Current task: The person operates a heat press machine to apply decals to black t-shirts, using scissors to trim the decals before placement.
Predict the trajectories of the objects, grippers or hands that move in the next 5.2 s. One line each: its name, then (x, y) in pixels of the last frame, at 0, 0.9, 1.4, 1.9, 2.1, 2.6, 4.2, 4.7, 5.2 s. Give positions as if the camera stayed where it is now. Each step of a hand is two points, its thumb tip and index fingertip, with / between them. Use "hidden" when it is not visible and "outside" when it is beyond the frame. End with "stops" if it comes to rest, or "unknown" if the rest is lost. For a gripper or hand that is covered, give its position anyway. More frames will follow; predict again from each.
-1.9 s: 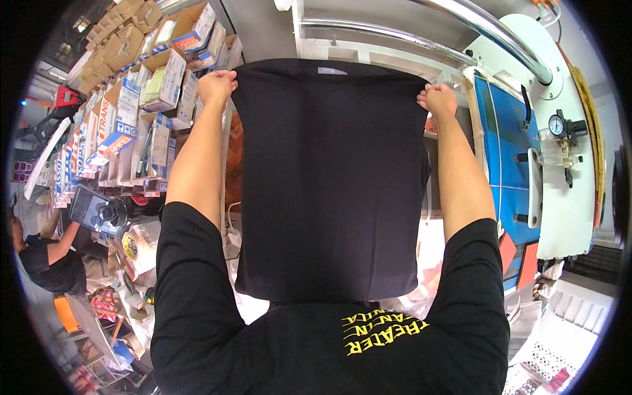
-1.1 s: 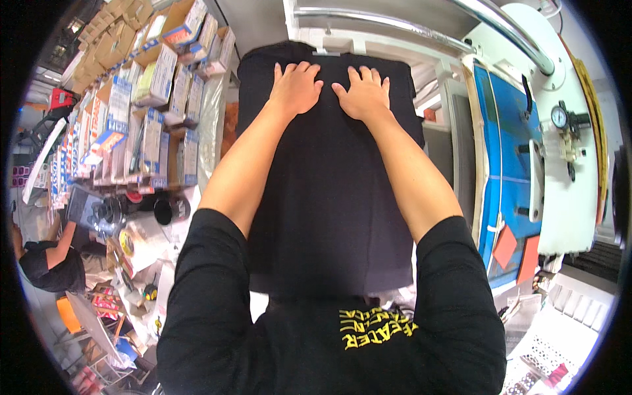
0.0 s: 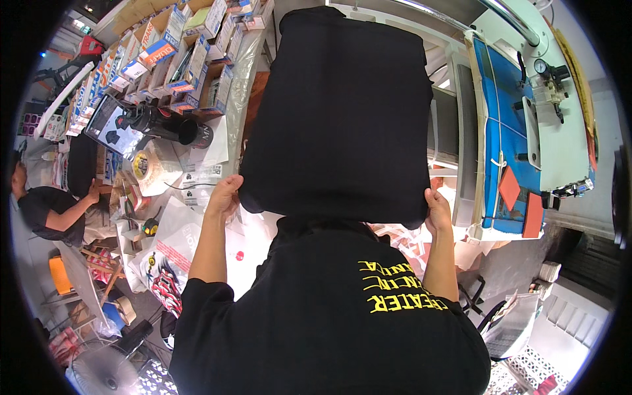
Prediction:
black-handled scissors: hidden hidden hidden hidden hidden hidden (596, 136) (566, 111) (516, 83)
left hand: (239, 176)/(245, 177) (238, 176)/(248, 172) (240, 175)/(250, 170) (266, 167)/(272, 168) (260, 111)/(281, 120) (260, 48)/(266, 50) (258, 161)/(265, 162) (220, 198)/(218, 195) (223, 233)/(218, 218)
right hand: (431, 186)/(424, 190) (435, 188)/(427, 186) (435, 190)/(427, 185) (418, 183)/(405, 183) (433, 125)/(412, 127) (433, 81)/(441, 83) (486, 154)/(486, 152) unknown

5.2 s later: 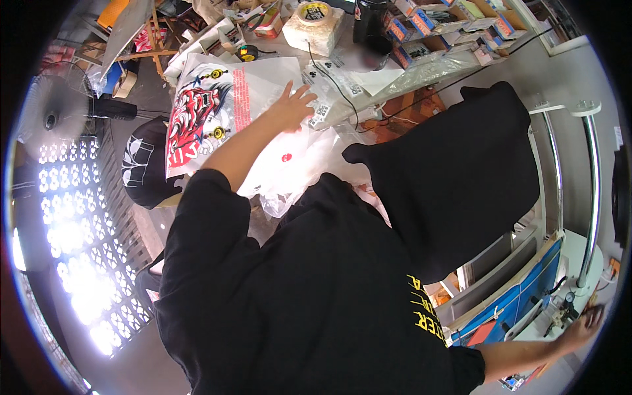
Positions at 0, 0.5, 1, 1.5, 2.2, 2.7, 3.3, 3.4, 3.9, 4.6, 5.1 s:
black-handled scissors: (559, 288) (552, 233) (500, 218) (456, 287) (431, 245) (448, 241) (470, 224) (474, 220) (475, 212) (476, 199) (419, 228)
large red demon mask decal sheet: (222, 109) (255, 103) (341, 118) (451, 186) (484, 183) (492, 192) (493, 201) (491, 201) (451, 139) (277, 105) (347, 112)
small red logo decal: hidden hidden hidden (505, 226) (533, 206) (533, 213) (529, 222) (527, 223) (504, 185) (464, 136) (461, 148)
long translucent film strip: hidden hidden hidden hidden hidden hidden hidden hidden (469, 234) (472, 181) (474, 200)
left hand: (296, 129)/(308, 116) (280, 68)/(282, 67) (540, 65)/(537, 52) (458, 189)/(469, 176) (450, 219)/(467, 211) (452, 225)/(459, 228) (443, 234)/(451, 239) (441, 235)/(448, 240) (350, 116)/(358, 114) (235, 94)/(233, 82) (448, 170)/(461, 158)

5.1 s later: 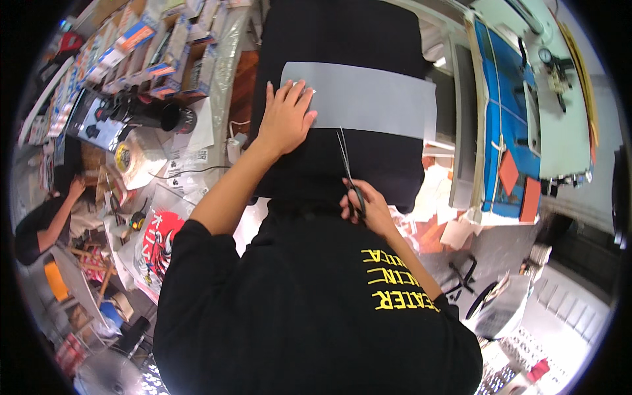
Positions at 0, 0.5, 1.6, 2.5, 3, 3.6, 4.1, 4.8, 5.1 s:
black-handled scissors: (350, 178) (334, 168) (354, 171) (328, 162) (326, 159) (332, 136) (362, 144) (370, 176) (373, 168)
small red logo decal: (296, 88) (305, 102) (307, 118) (304, 118) (305, 118) (314, 104) (347, 86) (348, 99) (362, 115)
long translucent film strip: (363, 99) (370, 108) (395, 116) stops
left hand: (312, 113)/(309, 90) (317, 135)/(323, 130) (322, 145)/(309, 120) (308, 137)/(309, 132) (308, 137)/(309, 131) (314, 142)/(318, 140) (337, 96)/(345, 95) (335, 101)/(349, 91) (347, 115)/(359, 105)
right hand: (348, 193)/(344, 182) (330, 179)/(328, 172) (355, 181)/(351, 173) (324, 173)/(324, 168) (319, 169)/(321, 165) (328, 153)/(329, 143) (351, 169)/(355, 143) (361, 206)/(363, 177) (357, 201)/(363, 171)

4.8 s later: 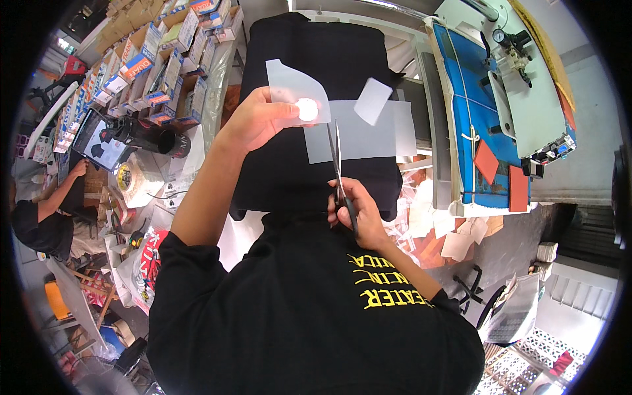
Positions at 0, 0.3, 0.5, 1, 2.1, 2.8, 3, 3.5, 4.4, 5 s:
black-handled scissors: (339, 178) (339, 169) (339, 168) (338, 169) (406, 128) (336, 158) (337, 159) (340, 154) (349, 157) (339, 155)
small red logo decal: (306, 109) (320, 121) (321, 121) (322, 118) (344, 144) (317, 99) (318, 99) (323, 112) (308, 86) (314, 95)
left hand: (295, 111)/(307, 102) (306, 121)/(318, 113) (308, 121)/(320, 114) (309, 120)/(322, 108) (336, 138)/(338, 140) (312, 98)/(322, 95) (314, 97)/(322, 96) (320, 114)/(328, 110) (303, 91)/(314, 85) (313, 97)/(322, 91)
right hand: (333, 206)/(334, 180) (326, 200)/(331, 174) (329, 199)/(332, 174) (325, 196)/(331, 175) (360, 144)/(382, 125) (319, 198)/(324, 167) (318, 197)/(325, 167) (319, 184)/(326, 161) (326, 188)/(332, 158) (317, 186)/(325, 159)

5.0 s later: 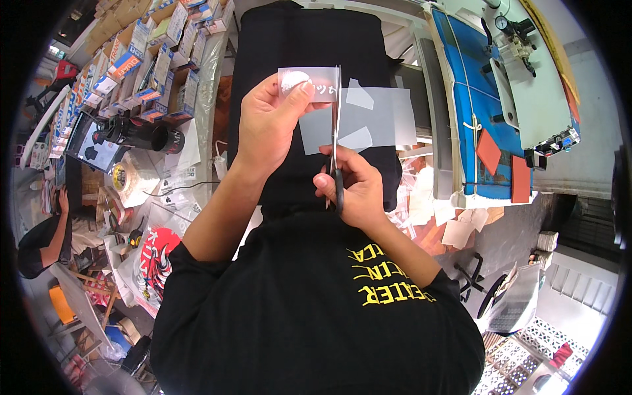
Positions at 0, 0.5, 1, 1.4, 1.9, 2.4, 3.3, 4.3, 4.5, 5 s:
black-handled scissors: (335, 146) (331, 149) (566, 72) hidden hidden hidden hidden hidden hidden hidden
small red logo decal: (306, 85) (305, 94) (303, 96) (327, 86) (350, 53) (346, 51) stops
left hand: (305, 87)/(315, 80) (304, 96)/(312, 89) (296, 106)/(308, 105) (324, 97)/(322, 94) (334, 72)/(333, 63) (336, 32)/(344, 25) (332, 61)/(339, 51) (331, 60)/(338, 51) (331, 60)/(338, 52) (327, 57)/(337, 50)
right hand: (312, 180)/(320, 151) (312, 175)/(319, 158) (567, 89)/(568, 75) (571, 79)/(572, 75) (355, 55)/(355, 60) (349, 52)/(356, 51) (349, 68)/(353, 53) (349, 69)/(353, 55) unknown

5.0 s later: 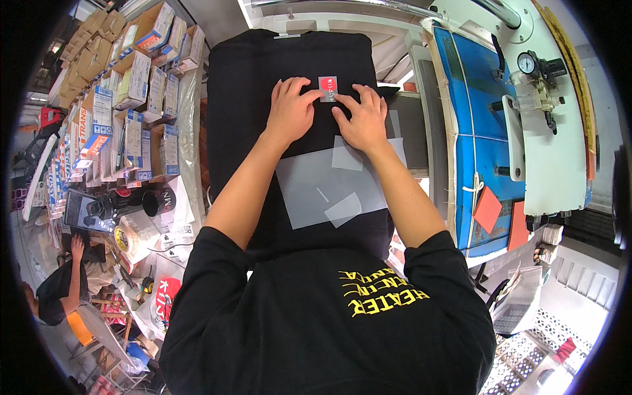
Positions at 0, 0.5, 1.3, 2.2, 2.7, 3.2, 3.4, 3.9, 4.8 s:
long translucent film strip: (336, 184) (345, 186) (232, 289) hidden hidden hidden hidden hidden hidden
blue and white heat press head: (512, 135) (512, 135) (511, 131) (407, 148) (342, 124) (315, 120) (305, 107) (305, 107) hidden
left hand: (309, 102)/(320, 92) (360, 204)/(364, 168) (226, 280)/(227, 276) (247, 276)/(239, 271) (254, 271)/(254, 270) (300, 303)/(298, 301) (312, 304)/(312, 304) (303, 355)/(300, 353) (371, 381)/(371, 387)
right hand: (336, 112)/(340, 97) (431, 121)/(434, 115) (532, 199)/(532, 202) (412, 242)/(499, 237) (336, 250)/(420, 263) (375, 286)/(397, 277) (359, 252)/(364, 241) (349, 244)/(358, 224) (362, 387)/(361, 388)

